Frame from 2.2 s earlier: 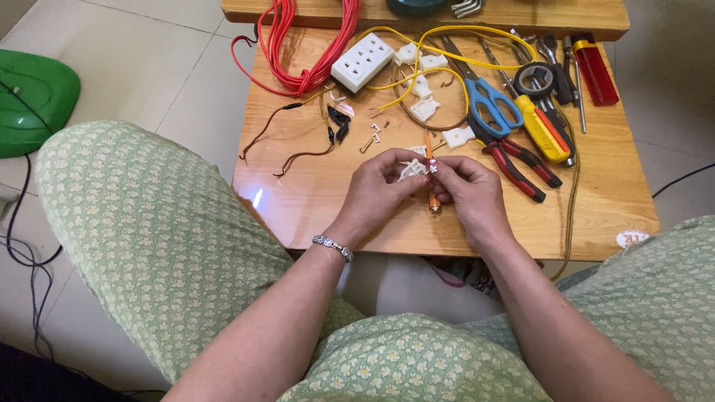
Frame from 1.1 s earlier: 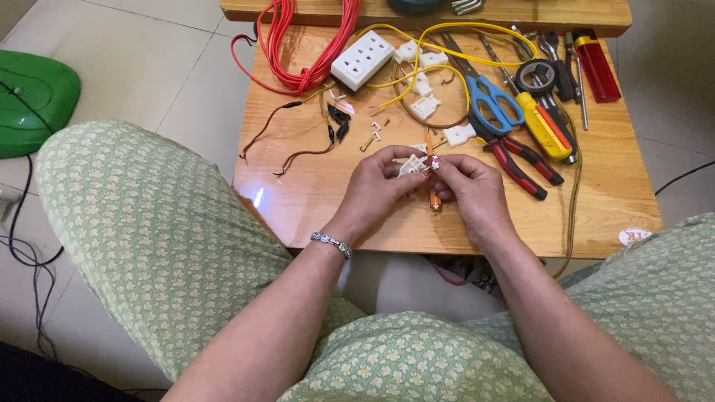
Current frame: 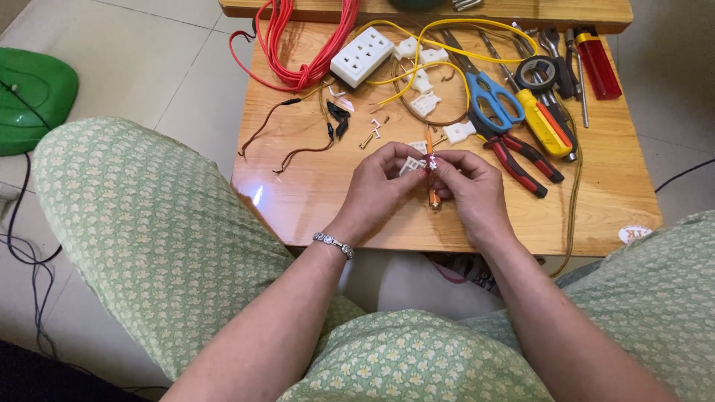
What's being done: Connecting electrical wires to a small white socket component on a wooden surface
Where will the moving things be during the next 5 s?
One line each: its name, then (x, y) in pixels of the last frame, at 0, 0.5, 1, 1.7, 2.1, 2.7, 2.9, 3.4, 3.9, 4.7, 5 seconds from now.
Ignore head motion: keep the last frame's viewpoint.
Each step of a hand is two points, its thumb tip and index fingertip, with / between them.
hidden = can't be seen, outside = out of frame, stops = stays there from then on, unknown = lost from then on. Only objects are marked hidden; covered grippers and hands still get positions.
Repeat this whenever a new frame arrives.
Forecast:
white plug housing half: (411, 165) (412, 167) (414, 166) (415, 168) (416, 165) (418, 166) (418, 168) (414, 165) (413, 167) (342, 138) (365, 144)
brass plug pin: hidden (430, 160) hidden hidden hidden hidden hidden (432, 161) (432, 163) (350, 122) (375, 140)
left hand: (424, 177)/(423, 159) (425, 179)/(425, 159) (425, 178)/(423, 159) (429, 183)/(419, 146) (426, 182)/(419, 151) (430, 182)/(428, 152) (432, 183)/(430, 154) (428, 180)/(424, 157) (426, 179)/(426, 161) (359, 130)/(341, 126) (372, 152)/(369, 137)
right hand: (433, 163)/(434, 157) (458, 145)/(433, 151) (437, 160)/(433, 155) (431, 162)/(431, 160) (430, 162)/(431, 160) (432, 161)/(435, 159) (431, 160)/(436, 160) (449, 146)/(438, 154) (446, 149)/(435, 155) (422, 173)/(420, 165) (416, 174)/(413, 165)

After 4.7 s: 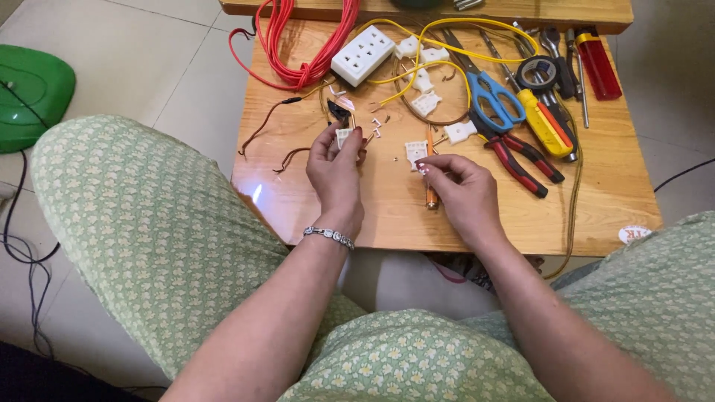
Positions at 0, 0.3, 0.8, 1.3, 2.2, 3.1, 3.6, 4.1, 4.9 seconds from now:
white plug housing half: (343, 137) (366, 144) (361, 144) (356, 137) (373, 143) (405, 157) (405, 159) (407, 162) (410, 165)
brass plug pin: (369, 138) (369, 138) (369, 138) (386, 170) hidden (435, 144) (422, 151) (422, 154) hidden
brass plug pin: (351, 122) (376, 140) (372, 140) (370, 129) (392, 136) (430, 159) hidden hidden hidden
left hand: (360, 130)/(342, 125) (373, 152)/(370, 137) (371, 152)/(366, 138) (370, 142)/(356, 127) (389, 147)/(379, 127) (421, 168)/(413, 148) (423, 171)/(417, 152) (424, 173)/(415, 157) (427, 166)/(419, 160)
right hand: (423, 173)/(421, 165) (417, 174)/(414, 164) (408, 175)/(405, 165) (402, 178)/(399, 169) (418, 170)/(424, 167) (446, 143)/(448, 131) (433, 155)/(433, 144) (429, 156)/(432, 147) (427, 156)/(428, 148)

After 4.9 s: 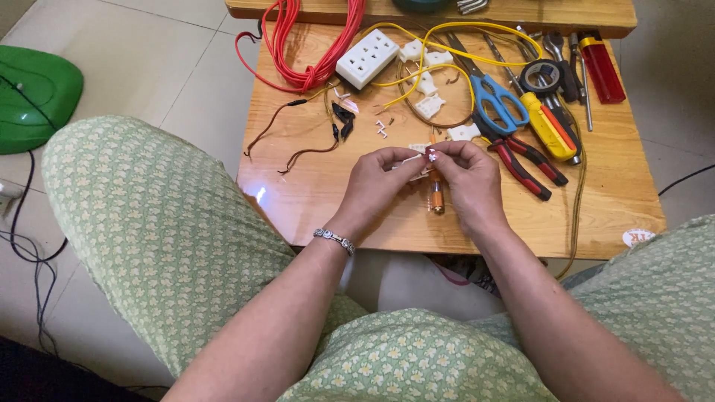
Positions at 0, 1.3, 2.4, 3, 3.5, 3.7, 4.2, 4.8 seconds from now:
white plug housing half: (413, 165) (410, 153) (412, 159) (406, 154) (372, 142) (373, 143) (377, 146) (378, 147)
brass plug pin: hidden (390, 133) (392, 139) (382, 137) (347, 128) (350, 129) (357, 131) (359, 130)
brass plug pin: hidden (404, 129) (405, 133) (395, 131) (359, 121) (360, 121) (367, 124) (369, 124)
left hand: (430, 166)/(422, 160) (401, 142)/(393, 138) (409, 146)/(404, 139) (393, 142)/(391, 137) (362, 133)/(356, 127) (365, 135)/(358, 128) stops
right hand: (430, 156)/(432, 149) (404, 177)/(419, 146) (405, 183)/(419, 149) (405, 180)/(419, 147) (425, 169)/(430, 147) (416, 171)/(413, 160) (422, 164)/(429, 151) (422, 165)/(428, 154)

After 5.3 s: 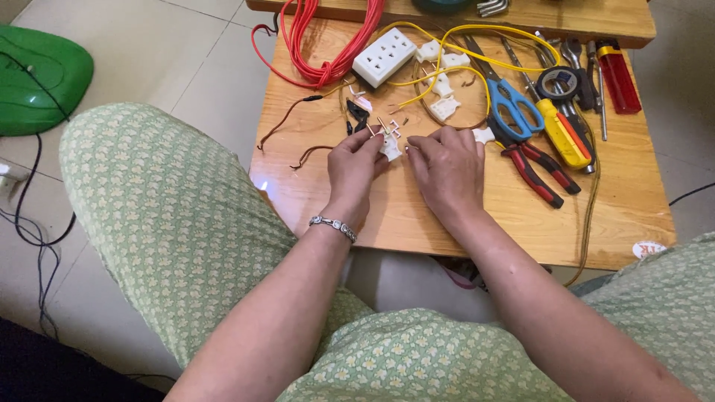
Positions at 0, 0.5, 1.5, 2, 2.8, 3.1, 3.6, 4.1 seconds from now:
white plug housing half: (390, 147) (389, 148) (396, 151) (416, 166) stops
brass plug pin: (371, 131) (368, 131) (380, 132) (404, 144) (403, 145) (404, 145) stops
brass plug pin: (382, 124) (380, 125) (392, 128) (418, 142) (417, 143) (417, 144) (421, 143) (422, 147)
small white cord clamp: (397, 133) (405, 135) (423, 139) hidden hidden hidden hidden hidden
left hand: (382, 137)/(377, 129) (381, 137)/(376, 129) (391, 140)/(387, 130) (413, 155)/(412, 145) (414, 155)/(411, 148) (414, 156)/(410, 149) (418, 156)/(413, 149) (420, 159)/(415, 153)
right hand: (409, 150)/(410, 143) (403, 151)/(402, 146) (430, 148)/(430, 144) (445, 175)/(441, 162) (432, 181)/(426, 166) (436, 182)/(428, 168) (435, 187)/(432, 169) (439, 189)/(433, 175)

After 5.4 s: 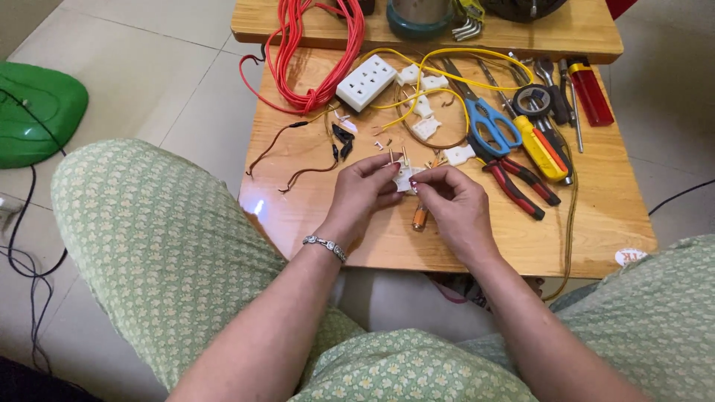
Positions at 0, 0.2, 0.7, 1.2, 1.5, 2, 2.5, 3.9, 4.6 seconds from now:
brass plug pin: (391, 157) (395, 161) (395, 159) (396, 159) (396, 159) (395, 158) (396, 159) (397, 160) (378, 152)
brass plug pin: (404, 155) (409, 158) (406, 156) (408, 156) (407, 156) (406, 156) (408, 157) (408, 159) (391, 149)
left hand: (399, 166)/(397, 157) (402, 169)/(400, 161) (400, 169)/(397, 157) (403, 169)/(399, 157) (403, 168)/(400, 158) (401, 169)/(398, 158) (400, 169)/(397, 159) (402, 170)/(399, 162) (386, 161)/(383, 154)
right hand: (417, 192)/(415, 180) (415, 194)/(415, 180) (407, 199)/(405, 186) (418, 194)/(416, 181) (414, 196)/(413, 184) (419, 192)/(417, 188) (416, 186)/(415, 183) (415, 184)/(417, 187) (428, 182)/(426, 179)

